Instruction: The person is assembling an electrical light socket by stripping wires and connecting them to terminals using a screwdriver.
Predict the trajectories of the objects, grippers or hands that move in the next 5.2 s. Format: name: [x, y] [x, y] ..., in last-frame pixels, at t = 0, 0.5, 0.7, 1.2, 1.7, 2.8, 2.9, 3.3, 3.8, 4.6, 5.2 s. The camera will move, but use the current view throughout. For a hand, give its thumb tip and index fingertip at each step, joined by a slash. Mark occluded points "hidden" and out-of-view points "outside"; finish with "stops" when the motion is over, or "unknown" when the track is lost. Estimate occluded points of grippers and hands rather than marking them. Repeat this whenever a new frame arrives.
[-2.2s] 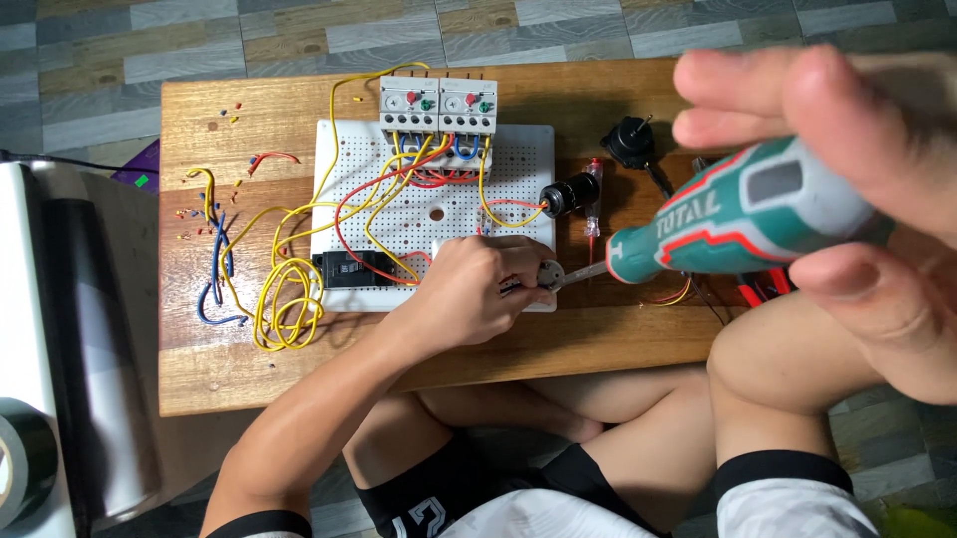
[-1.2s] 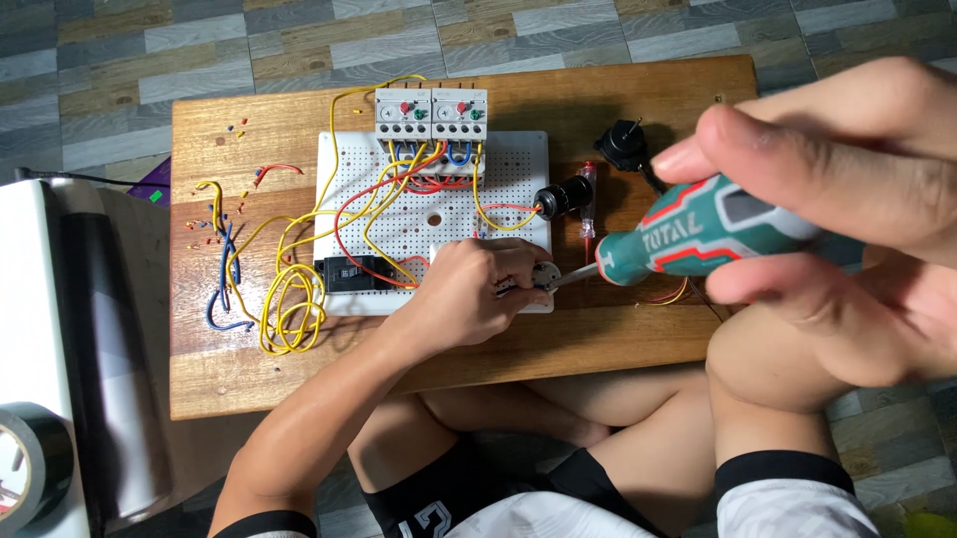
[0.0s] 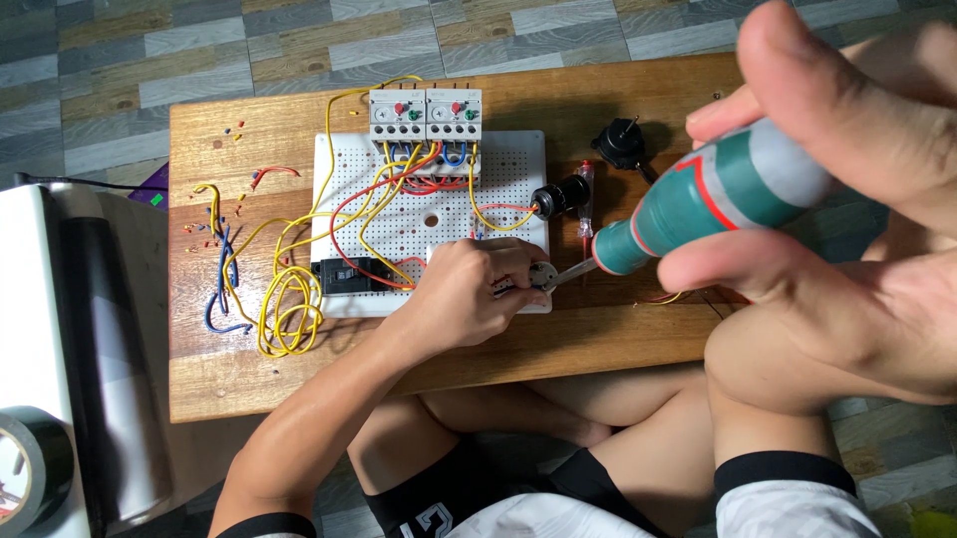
green-handled screwdriver: [691, 206] [682, 205] [679, 204] [672, 196] [667, 190] [778, 149] [783, 147] [674, 169] [649, 181] stops
left hand: [544, 296]/[523, 295] [540, 295]/[518, 296] [541, 297]/[515, 294] [541, 297]/[512, 299] [542, 295]/[512, 300] [546, 313]/[533, 241] [526, 269]/[527, 237] [503, 233]/[518, 227] [525, 277]/[530, 260] [489, 305]/[494, 261] [485, 287]/[482, 285]
right hand: [774, 310]/[785, 128] [751, 304]/[757, 122] [748, 304]/[756, 120] [764, 290]/[787, 105] [758, 290]/[778, 113] unknown

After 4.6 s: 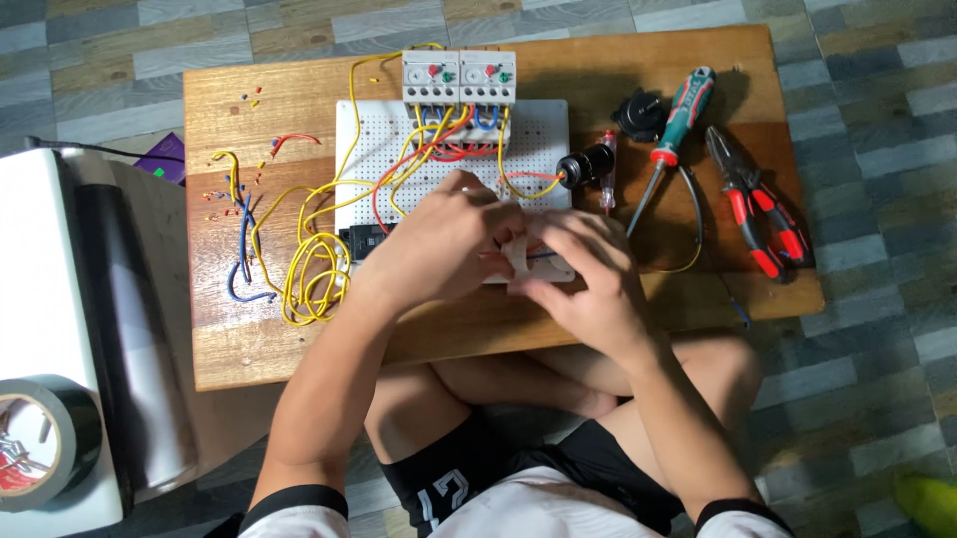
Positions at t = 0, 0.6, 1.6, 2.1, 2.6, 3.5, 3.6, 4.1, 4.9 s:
white wired socket base: [568, 246] [562, 246] [574, 255] [566, 253] [568, 263] [575, 255] [572, 256] [571, 262] [579, 262]
white socket shell: hidden [597, 257] [613, 278] [629, 271] [612, 277] [612, 265] stops
left hand: [513, 274]/[518, 230] [512, 255]/[511, 252] [580, 297]/[574, 241] [587, 274]/[584, 237] [588, 293]/[591, 248] [593, 285]/[592, 243] [596, 290]/[594, 246] [586, 286]/[590, 253] [584, 285]/[578, 261]
right hand: [509, 276]/[526, 227] [550, 269]/[567, 228] [568, 278]/[584, 230] [605, 288]/[643, 255] [590, 294]/[605, 267] [594, 275]/[612, 243] [590, 279]/[610, 249] stops

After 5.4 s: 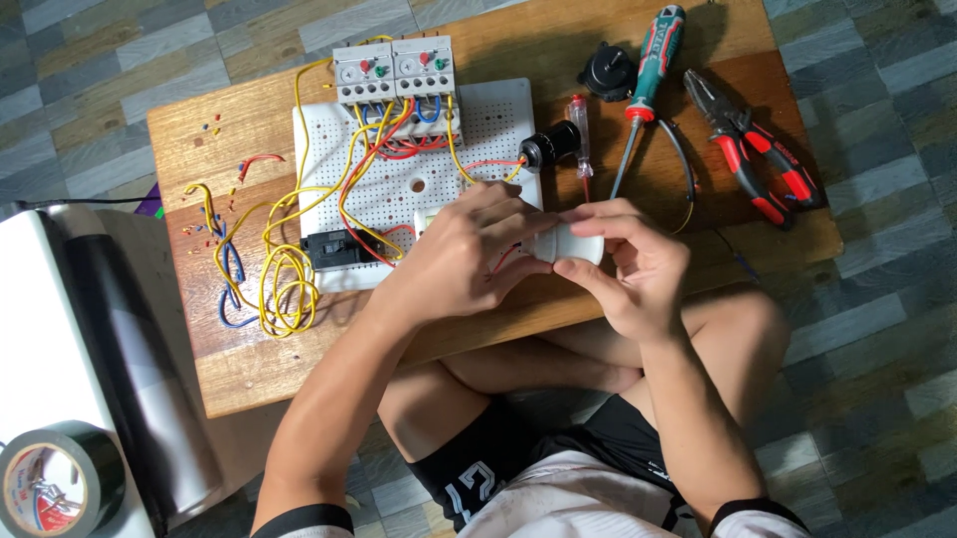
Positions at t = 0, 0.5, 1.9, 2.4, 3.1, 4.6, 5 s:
left hand: [559, 265]/[556, 226] [560, 271]/[554, 226] [555, 251]/[553, 214] [556, 259]/[554, 217] outside [308, 523]/outside [400, 431]/[394, 424]
right hand: [551, 260]/[570, 230] [559, 257]/[577, 225] [565, 246]/[564, 208] [564, 241]/[561, 218] [556, 237]/[560, 219] [559, 239]/[563, 217] [562, 245]/[561, 214]

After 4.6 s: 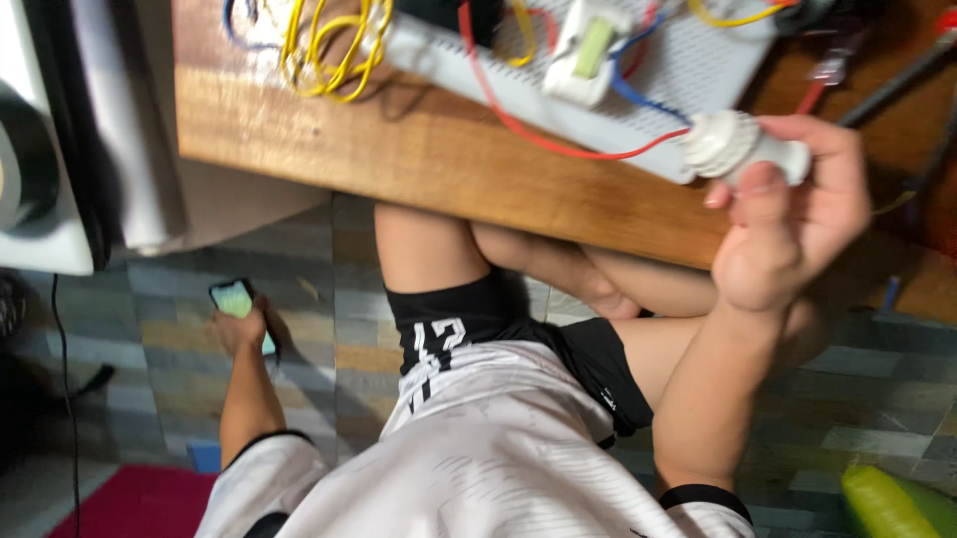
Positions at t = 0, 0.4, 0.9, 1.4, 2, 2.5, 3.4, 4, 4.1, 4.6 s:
white wired socket base: [719, 145] [699, 148] [727, 168] [703, 164] [741, 168] [754, 160] [746, 173] [741, 159] [743, 157] [735, 176]
white socket shell: [778, 158] [750, 164] [745, 176] [741, 178] [793, 175] [801, 165] [782, 191] stops
left hand: [263, 294]/[221, 311] [397, 269]/[391, 257] [717, 203]/[761, 140] [693, 190]/[749, 143] [699, 177]/[738, 149] [711, 184]/[756, 146] [705, 164]/[734, 147] [703, 156]/[727, 127] [701, 152]/[730, 124] [697, 200]/[755, 129]
right hand: [758, 166]/[766, 135] [746, 174]/[763, 127] [717, 189]/[761, 148] [723, 185]/[758, 150] [800, 193]/[808, 145] [798, 176]/[829, 129] [582, 315]/[569, 315] [598, 191]/[592, 187] [598, 190]/[592, 188] [634, 211]/[626, 210]

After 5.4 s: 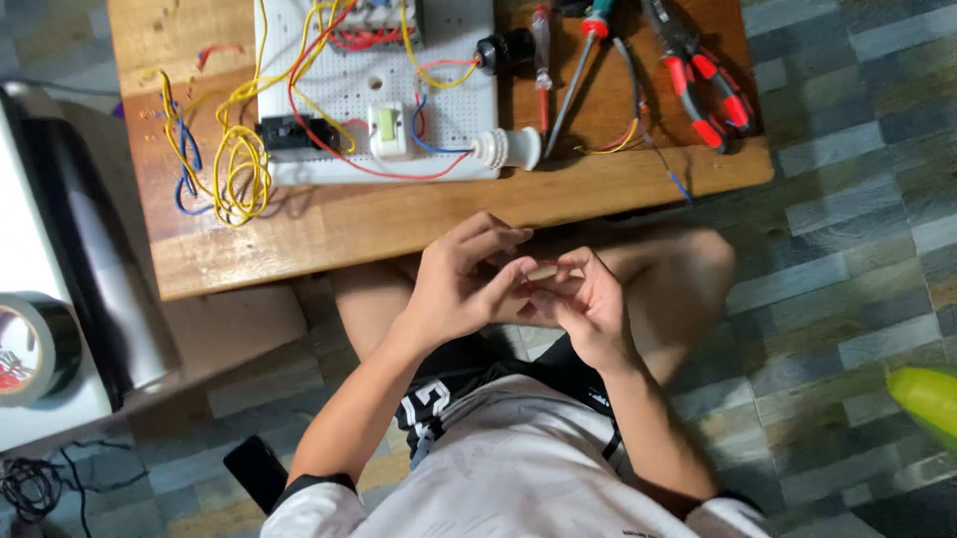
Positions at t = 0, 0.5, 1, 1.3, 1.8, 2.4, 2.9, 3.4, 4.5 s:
red and black pliers: [697, 69] [697, 69] [697, 69] [697, 69] [697, 69] [697, 69] [667, 34] [684, 14] [518, 226]
short red wire: [535, 272] [481, 249] [474, 227] [480, 227] [500, 233] [599, 264] [685, 279] [708, 297] [573, 256]
left hand: [531, 264]/[532, 249] [473, 224]/[478, 228] [463, 201]/[467, 209] [466, 202]/[470, 210] [484, 229]/[480, 238] [521, 72]/[541, 59] [757, 95]/outside [725, 83]/outside [538, 258]/[536, 263]
right hand: [532, 289]/[559, 272] [540, 242]/[529, 236] [532, 232]/[538, 231] [514, 227]/[513, 219] [516, 238]/[508, 236] [623, 224]/[600, 234] [713, 258]/[690, 256] [742, 276]/[716, 269] [606, 224]/[582, 232]

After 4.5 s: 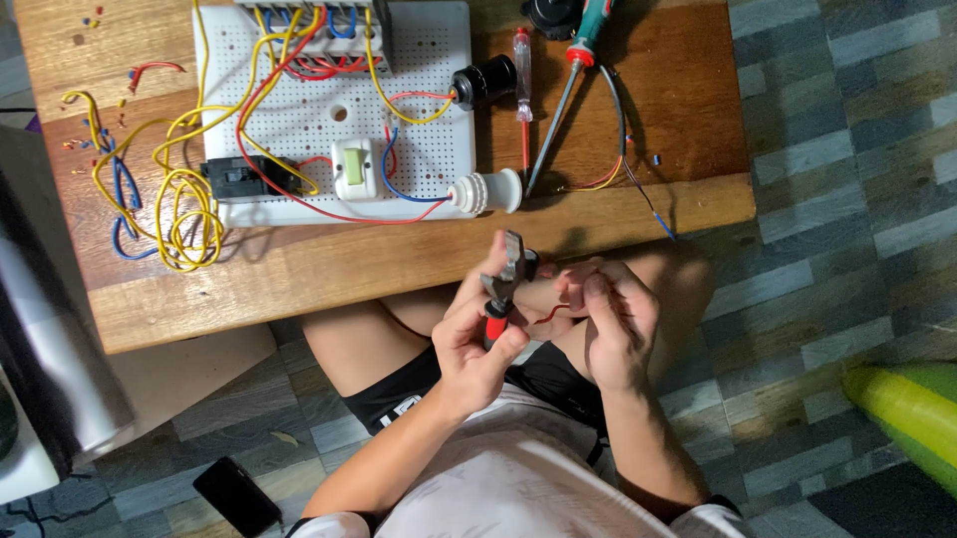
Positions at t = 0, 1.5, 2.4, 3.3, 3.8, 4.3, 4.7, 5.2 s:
red and black pliers: [502, 291] [535, 295] [559, 263] [571, 204] [563, 209] [556, 210] [577, 216] [557, 219]
short red wire: [559, 308] [587, 297] [618, 256] [621, 174] [623, 129] [624, 175] [633, 175] [643, 192]
left hand: [524, 330]/[522, 327] [509, 308]/[498, 319] [558, 294]/[522, 270] [599, 230]/[605, 228] [592, 249]/[585, 225] [581, 248]/[546, 232] [578, 250]/[577, 271] [581, 260]/[544, 292]
right hand: [593, 277]/[569, 281] [574, 294]/[579, 315] [611, 250]/[600, 274] [608, 140]/[603, 163] [633, 132]/[621, 143] [631, 175]/[610, 181] [636, 176]/[613, 177] [640, 179]/[626, 158]

